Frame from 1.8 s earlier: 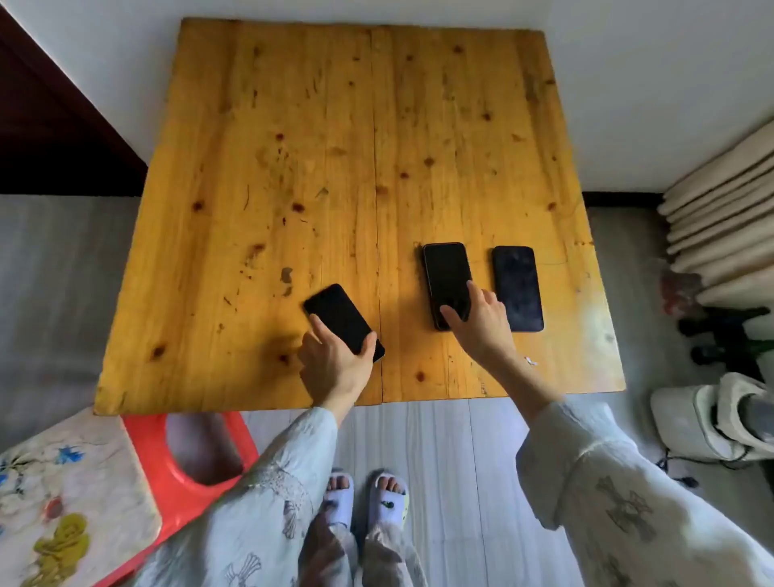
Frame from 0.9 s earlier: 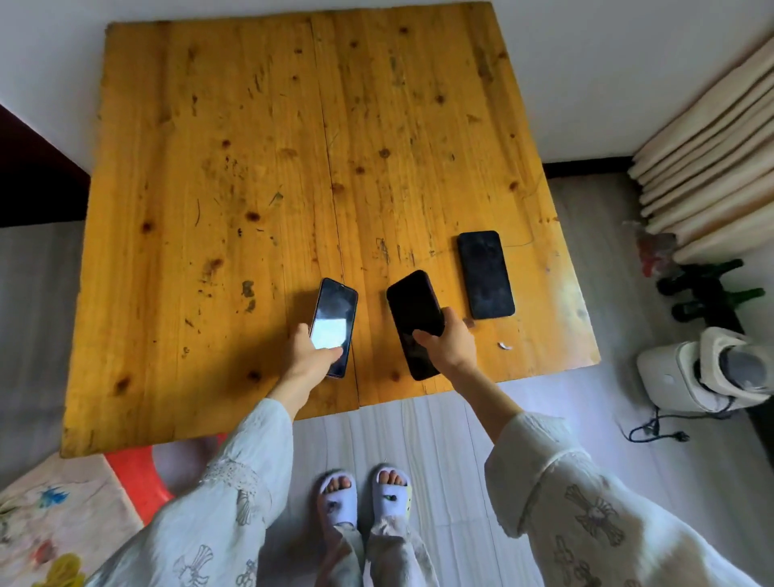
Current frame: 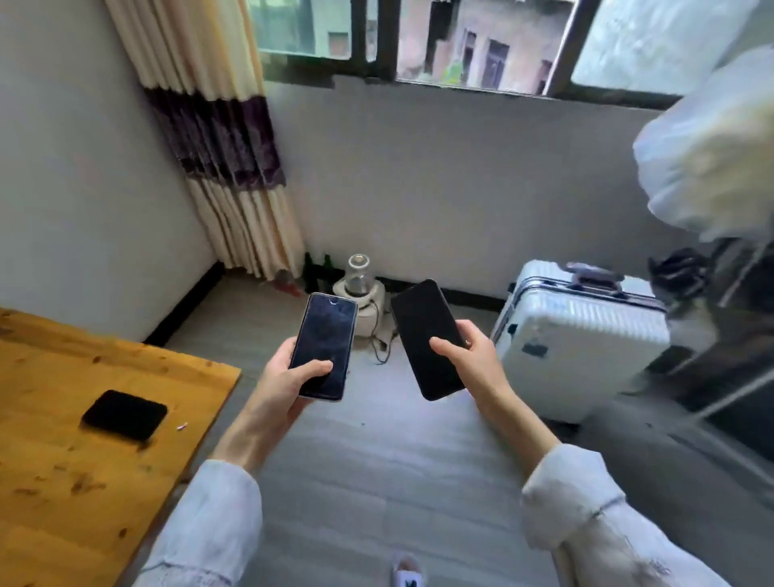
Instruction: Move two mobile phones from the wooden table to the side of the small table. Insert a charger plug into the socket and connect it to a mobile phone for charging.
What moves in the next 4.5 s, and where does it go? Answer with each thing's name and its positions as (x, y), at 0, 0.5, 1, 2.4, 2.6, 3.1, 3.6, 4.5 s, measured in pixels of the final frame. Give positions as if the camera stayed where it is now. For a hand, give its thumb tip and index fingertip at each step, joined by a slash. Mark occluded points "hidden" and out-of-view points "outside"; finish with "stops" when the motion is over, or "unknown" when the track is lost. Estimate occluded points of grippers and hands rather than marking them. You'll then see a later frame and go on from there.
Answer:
small black phone: (323, 346) outside outside outside outside outside outside outside
large black phone: (431, 339) outside outside hidden hidden outside outside outside
left hand: (327, 366)/(328, 342) outside outside outside outside outside outside outside
right hand: (430, 342)/(433, 330) outside outside unknown

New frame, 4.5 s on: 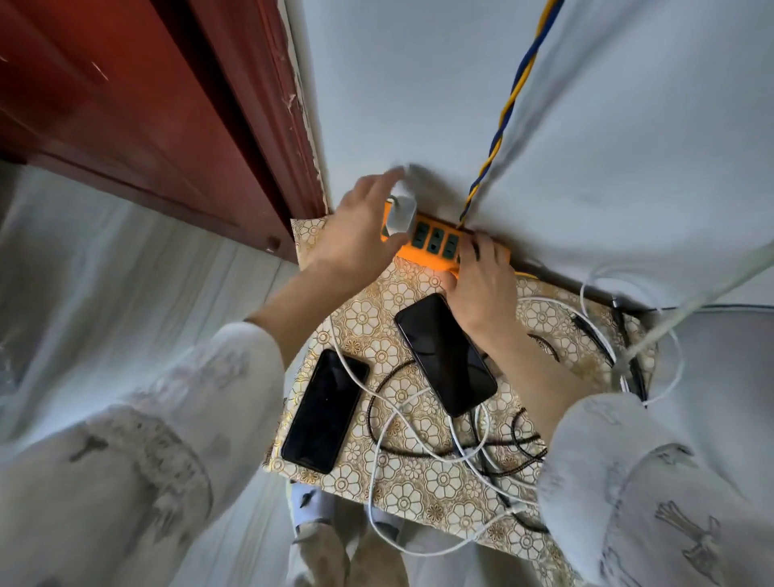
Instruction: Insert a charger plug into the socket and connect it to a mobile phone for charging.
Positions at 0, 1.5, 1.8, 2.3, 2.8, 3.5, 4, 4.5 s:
orange power strip: (440, 244) (445, 244) (438, 240) (436, 263) (441, 266) (440, 266) (440, 268) (432, 269)
rounded white charger plug: (400, 211) (414, 214) (413, 218) (415, 260) (411, 257) (409, 259) (412, 259) (405, 260)
left hand: (404, 230)/(398, 166) (410, 232)/(413, 192) (412, 254)/(402, 190) (361, 266)/(395, 256) (384, 286)/(379, 230) (386, 291)/(384, 236) stops
right hand: (450, 271)/(466, 235) (447, 265)/(467, 230) (410, 232)/(428, 191) (410, 281)/(411, 238) (410, 278)/(406, 237) (410, 276)/(410, 236) (412, 279)/(413, 241) (403, 278)/(406, 247)

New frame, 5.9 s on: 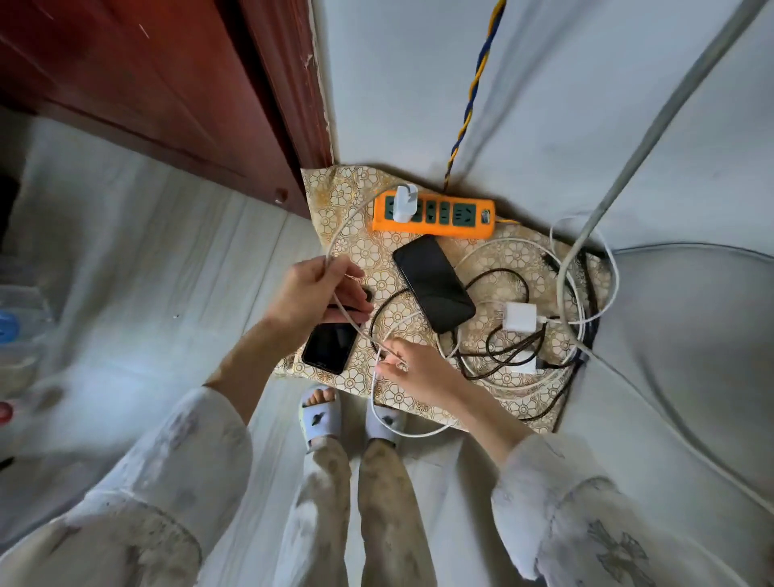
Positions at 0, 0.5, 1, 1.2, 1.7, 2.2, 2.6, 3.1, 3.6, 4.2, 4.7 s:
small black phone: (335, 334) (335, 334) (335, 334) (335, 334) (335, 334) (335, 334) (335, 334) (334, 315) (377, 330) (300, 286) (279, 322)
white charging cable: (366, 336) (401, 335) (470, 306) (448, 308) (359, 357) (323, 411) (363, 424) (377, 405) (383, 385) (359, 399) (327, 444)
left hand: (346, 256)/(361, 279) (386, 295)/(404, 313) (382, 323)/(382, 284) (431, 396)/(442, 375) (325, 328)/(344, 335) (239, 389)/(250, 394) (324, 346)/(305, 322) (357, 333)/(309, 309) (359, 371)/(362, 300) (297, 275)/(319, 265) (275, 315)/(284, 300)
right hand: (376, 364)/(380, 352) (407, 347)/(409, 363) (465, 304)/(449, 298) (467, 270)/(450, 270) (425, 318)/(378, 332) (426, 324)/(412, 320) (417, 340)/(399, 335) (416, 324)/(401, 321) (394, 304)/(392, 314) (365, 297)/(369, 322) (360, 341)/(339, 354)

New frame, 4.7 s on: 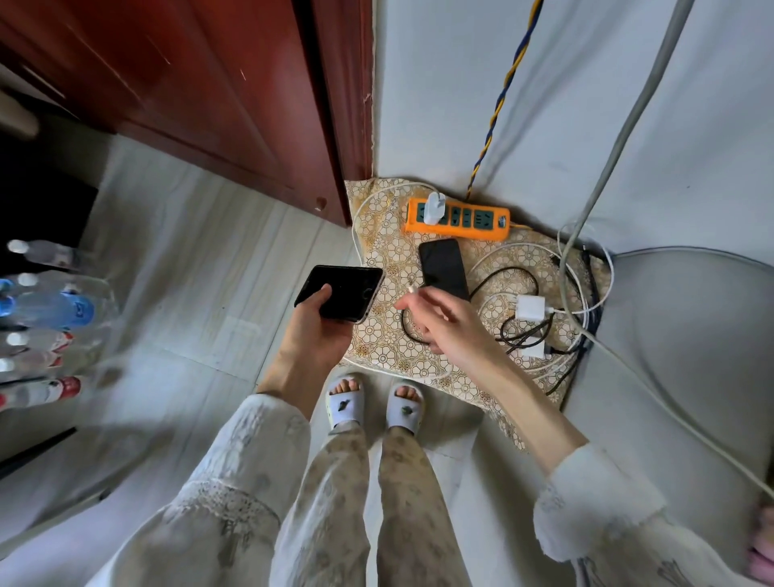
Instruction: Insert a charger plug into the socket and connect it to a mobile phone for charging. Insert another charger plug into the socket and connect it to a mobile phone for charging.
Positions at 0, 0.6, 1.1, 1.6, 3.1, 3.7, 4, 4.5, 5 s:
small black phone: (340, 293) (343, 302) (347, 298) (346, 290) (367, 309) (388, 307) stops
square white charger plug: (530, 307) (530, 307) (530, 307) (530, 307) (530, 307) (530, 307) (527, 309) (461, 294) (449, 278)
white charging cable: (381, 370) (380, 376) (383, 380) (383, 378) (376, 403) (317, 295) stops
white charging cable: (610, 260) (610, 260) (610, 260) (610, 260) (610, 260) (610, 260) (610, 260) (566, 241) (534, 243)
left hand: (338, 286)/(345, 276) (339, 290)/(349, 283) (343, 285)/(353, 277) (341, 279)/(350, 269) (365, 301)/(355, 296) (377, 303)/(362, 288) (389, 302)/(382, 280) (455, 311)/(454, 271) (443, 292)/(439, 259)
right hand: (406, 298)/(391, 308) (391, 310)/(379, 321) (394, 314)/(383, 311) (399, 306)/(388, 307) (431, 323)/(426, 332) (506, 320)/(503, 314) (539, 323)/(553, 289) (470, 308)/(478, 268) (460, 275)/(459, 279)

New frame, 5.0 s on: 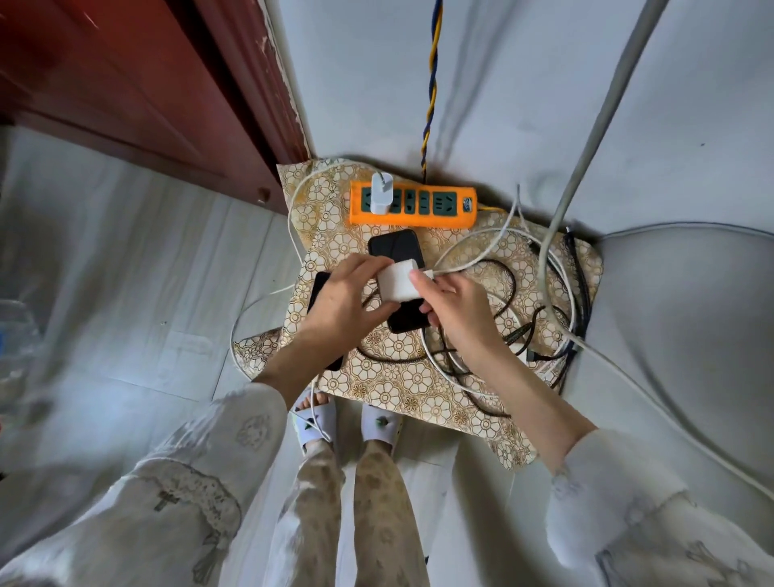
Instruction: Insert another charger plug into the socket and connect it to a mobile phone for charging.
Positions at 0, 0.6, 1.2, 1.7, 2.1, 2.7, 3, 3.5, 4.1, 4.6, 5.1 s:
square white charger plug: (399, 281) (425, 188) (416, 193) stops
white charging cable: (502, 230) (518, 146) (509, 141) (501, 136) (486, 129) (488, 136) (488, 136) (450, 160) (395, 241) (377, 234) (335, 203)
left hand: (394, 299)/(386, 256) (374, 245)/(362, 195) (370, 245)/(361, 194) (360, 243)/(362, 193) (347, 249)/(358, 196) (367, 250)/(378, 222) (438, 187)/(433, 139) (391, 211)/(389, 191) (395, 240)/(413, 248) (369, 242)/(390, 254) (238, 138)/(247, 150)
right hand: (411, 278)/(412, 281) (433, 189)/(430, 193) (412, 198)/(427, 170) (405, 206)/(416, 178) (402, 207)/(413, 186) (431, 209)/(444, 191) (495, 168)/(516, 135) (467, 203)/(459, 205) (428, 226)/(429, 257) (428, 284)/(411, 274) (429, 275)/(427, 283)

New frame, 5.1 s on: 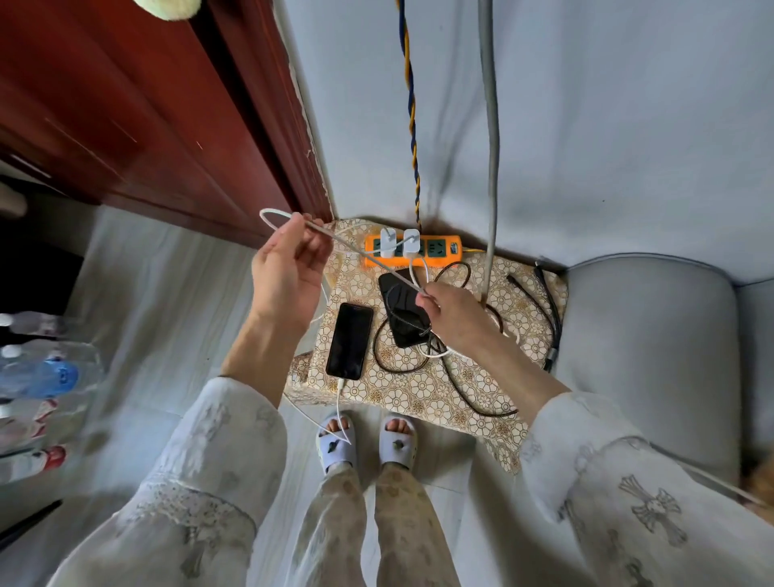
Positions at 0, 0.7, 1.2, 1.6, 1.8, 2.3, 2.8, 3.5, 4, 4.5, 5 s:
white charging cable: (357, 251) (382, 206) (419, 190) (350, 249) (345, 265) (307, 344) (343, 332) (388, 304) (371, 301) (411, 293) (435, 323)
white charger with black cable: hidden (411, 321) hidden hidden hidden (377, 314) (455, 338) (445, 352) (439, 360) (455, 329) (450, 331)
left hand: (306, 217)/(313, 223) (348, 175)/(356, 182) (409, 285)/(411, 257) (376, 273)/(391, 278) (348, 266)/(363, 275) (271, 302)/(290, 291) (263, 328)/(276, 313) (367, 329)/(363, 290) (318, 300)/(324, 318) (384, 314)/(363, 263) (431, 326)/(427, 350)
right hand: (420, 295)/(420, 302) (432, 281)/(438, 293) (421, 207)/(410, 216) (421, 287)/(411, 275) (393, 338)/(390, 337) (414, 329)/(423, 330) (448, 279)/(460, 281) (418, 307)/(411, 306) (452, 320)/(461, 334) (453, 302)/(457, 309) (450, 315)/(452, 316)

